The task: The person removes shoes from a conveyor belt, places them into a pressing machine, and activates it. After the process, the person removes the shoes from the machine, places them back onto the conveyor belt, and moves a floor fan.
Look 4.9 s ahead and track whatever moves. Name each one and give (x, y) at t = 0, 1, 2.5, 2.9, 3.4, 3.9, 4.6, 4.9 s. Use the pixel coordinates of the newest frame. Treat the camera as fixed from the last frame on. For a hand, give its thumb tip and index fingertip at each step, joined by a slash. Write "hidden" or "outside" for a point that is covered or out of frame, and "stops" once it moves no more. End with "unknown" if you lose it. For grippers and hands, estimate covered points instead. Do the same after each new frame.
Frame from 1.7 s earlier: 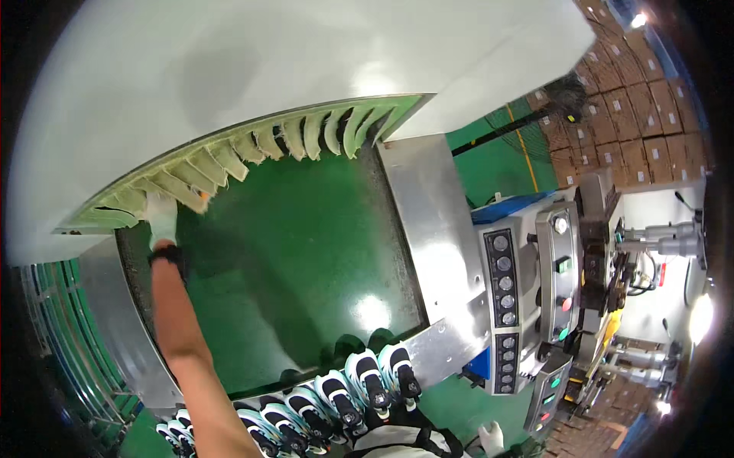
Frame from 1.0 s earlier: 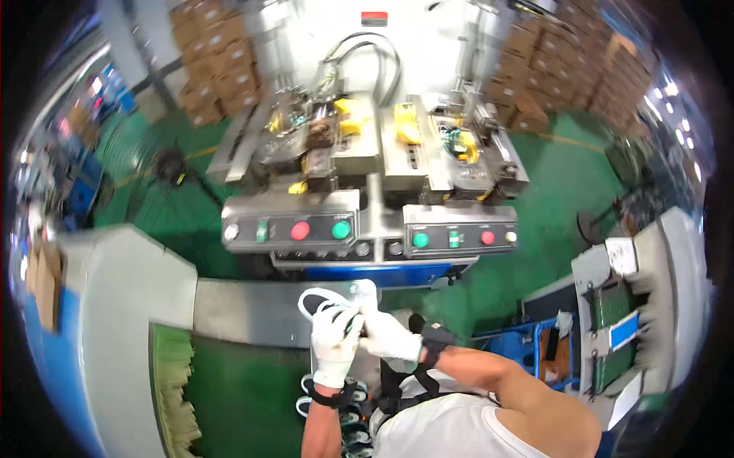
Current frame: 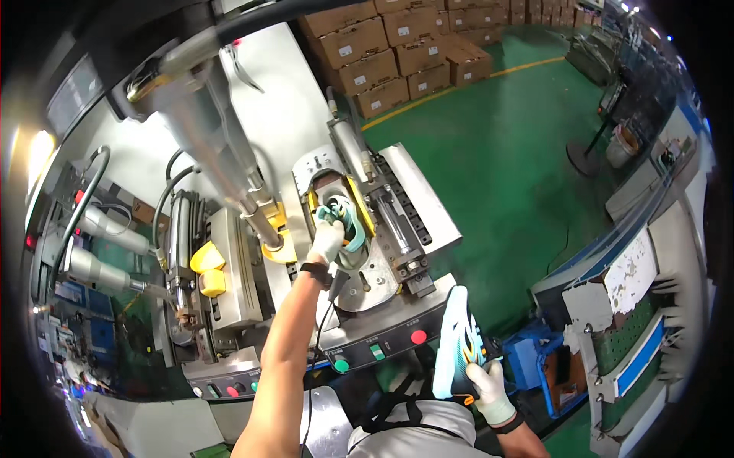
turquoise, black and white sneaker: (461, 346) (334, 231) hidden hidden hidden hidden hidden hidden
turquoise, black and white sneaker: (343, 224) (328, 445) (371, 425) (580, 432) (643, 375) (641, 399) hidden hidden
turquoise, black and white sneaker: outside outside (346, 424) (544, 416) (642, 331) (640, 338) stops
left hand: (339, 222)/(334, 220) (346, 454)/(337, 451) (352, 435)/(341, 422) (520, 409)/(530, 381) (622, 322)/(630, 297) (364, 401)/(358, 392) outside outside
right hand: (468, 367)/(466, 349) (349, 221)/(353, 220) (369, 436)/(374, 419) (562, 433)/(582, 414) (628, 365)/(637, 373) (478, 393)/(485, 370) (449, 389)/(454, 376) (456, 395)/(468, 380)

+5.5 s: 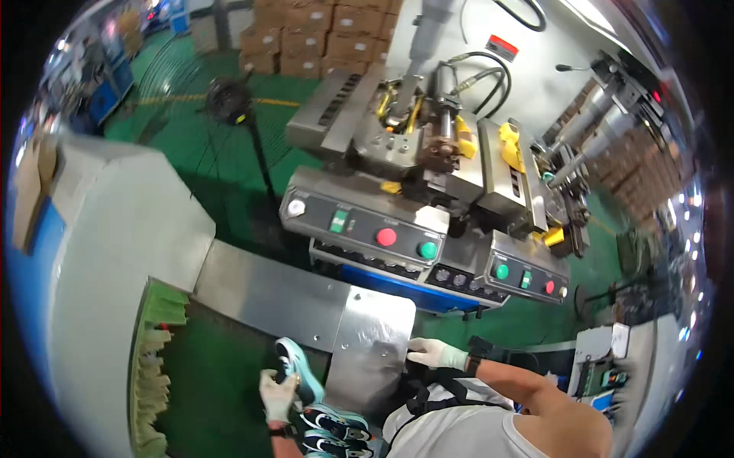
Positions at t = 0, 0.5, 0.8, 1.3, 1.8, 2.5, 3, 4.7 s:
turquoise, black and white sneaker: hidden (417, 131) (417, 131) (384, 134) (393, 137) (345, 407) (341, 400) (349, 399)
turquoise, black and white sneaker: (298, 370) (467, 287) (517, 244) (523, 238) (488, 198) (383, 146) (393, 115) (393, 115)
left hand: (294, 375)/(278, 371) (408, 277)/(403, 247) (405, 169)/(398, 151) (381, 148)/(374, 126) (377, 151)/(365, 130) (361, 404)/(340, 414) (353, 389)/(329, 396) (186, 415)/(182, 410)
right hand: (412, 354)/(410, 344) (477, 299)/(441, 292) (519, 273)/(490, 256) (523, 273)/(502, 254) (487, 225)/(471, 213) (376, 155)/(378, 153) (390, 219)/(395, 185) (488, 370)/(493, 355)

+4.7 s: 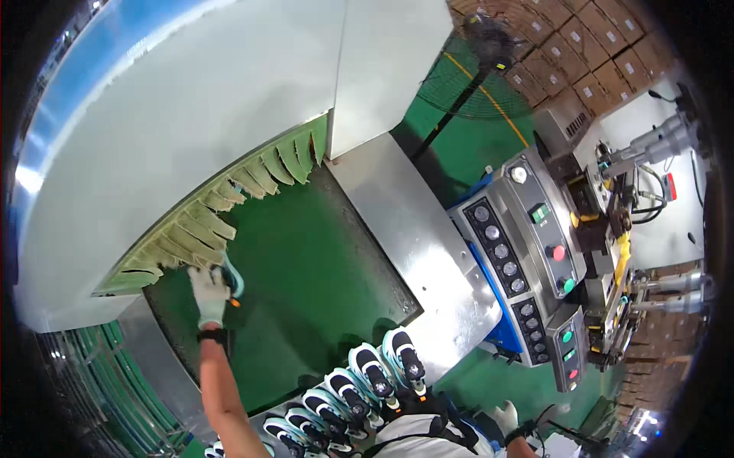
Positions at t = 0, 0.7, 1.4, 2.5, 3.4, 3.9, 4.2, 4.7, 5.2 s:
turquoise, black and white sneaker: (630, 299) (630, 299) (596, 285) (435, 334) (434, 326) (513, 381) (530, 457) outside outside
turquoise, black and white sneaker: (405, 361) (405, 361) (405, 361) (405, 361) (394, 343) (508, 364) (549, 433) outside outside
turquoise, black and white sneaker: (227, 277) (580, 356) (587, 401) (607, 295) (625, 297) stops
left hand: (207, 275)/(206, 266) (565, 367)/(579, 355) (592, 287)/(596, 266) (423, 352)/(410, 335) (405, 360)/(380, 346) (497, 377)/(496, 356) (535, 436)/(546, 422) outside (503, 379)/(501, 371)
right hand: (494, 408)/(504, 398) (544, 371)/(547, 353) (570, 415)/(569, 405) (598, 292)/(597, 292) (425, 347)/(441, 327) (500, 392)/(498, 389) outside/(519, 455) outside (523, 430)/(529, 424)

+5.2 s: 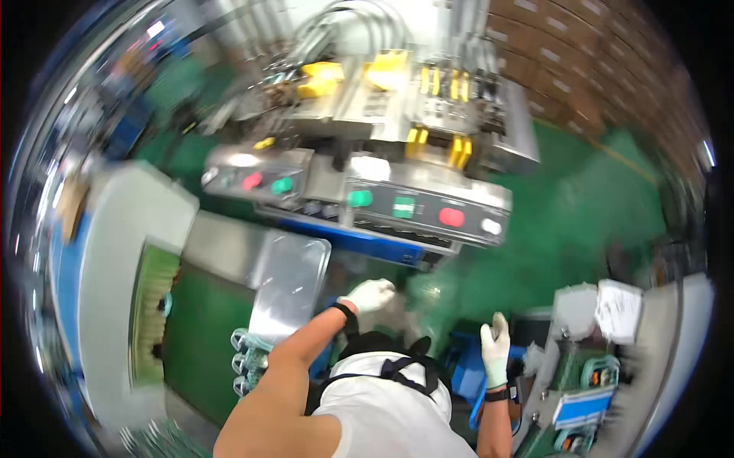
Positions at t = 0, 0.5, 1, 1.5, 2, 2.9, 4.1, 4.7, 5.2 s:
turquoise, black and white sneaker: (286, 83) (286, 83) (286, 83) (286, 83) (286, 83) (266, 106) (289, 335) (289, 327) (316, 324)
turquoise, black and white sneaker: (165, 305) (165, 305) (168, 302) (216, 312) (234, 251) (342, 154) (312, 92) (272, 98) (272, 98)
left hand: (391, 293)/(391, 286) (214, 324)/(209, 315) (170, 297)/(165, 302) (221, 315)/(213, 313) (221, 248)/(223, 231) (275, 110)/(274, 96) (287, 328)/(273, 334) (278, 321)/(258, 328) (187, 300)/(179, 294)
right hand: (485, 327)/(498, 313) (415, 306)/(426, 296) (427, 319)/(444, 314) (333, 303)/(342, 294) (266, 246)/(254, 252) (337, 181)/(337, 177) (299, 109)/(304, 105) (285, 171)/(281, 147) (335, 231)/(322, 200)

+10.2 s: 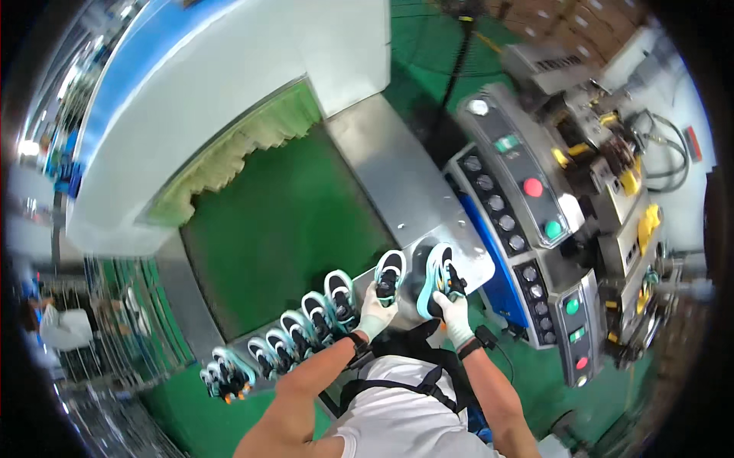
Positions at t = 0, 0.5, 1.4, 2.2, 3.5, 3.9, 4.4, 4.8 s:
turquoise, black and white sneaker: (389, 278) (537, 385) outside hidden hidden hidden hidden hidden
turquoise, black and white sneaker: (439, 281) (530, 417) outside hidden hidden hidden hidden hidden
turquoise, black and white sneaker: (610, 118) (610, 118) (610, 118) (610, 118) (610, 118) (610, 118) (610, 118) (581, 129)
turquoise, black and white sneaker: hidden hidden hidden hidden (280, 144) (352, 228) (558, 254) (596, 301)
left hand: (399, 300)/(379, 282) (511, 396)/(525, 382) outside (399, 251)/(396, 240) (271, 144)/(266, 141) (349, 234)/(343, 216) (569, 218)/(577, 189) (575, 127)/(573, 106)
right hand: (436, 295)/(442, 285) (516, 419)/(511, 414) outside (570, 439)/(578, 442) (520, 407)/(525, 408) (467, 310)/(472, 303) (570, 278)/(551, 247) (592, 336)/(587, 304)

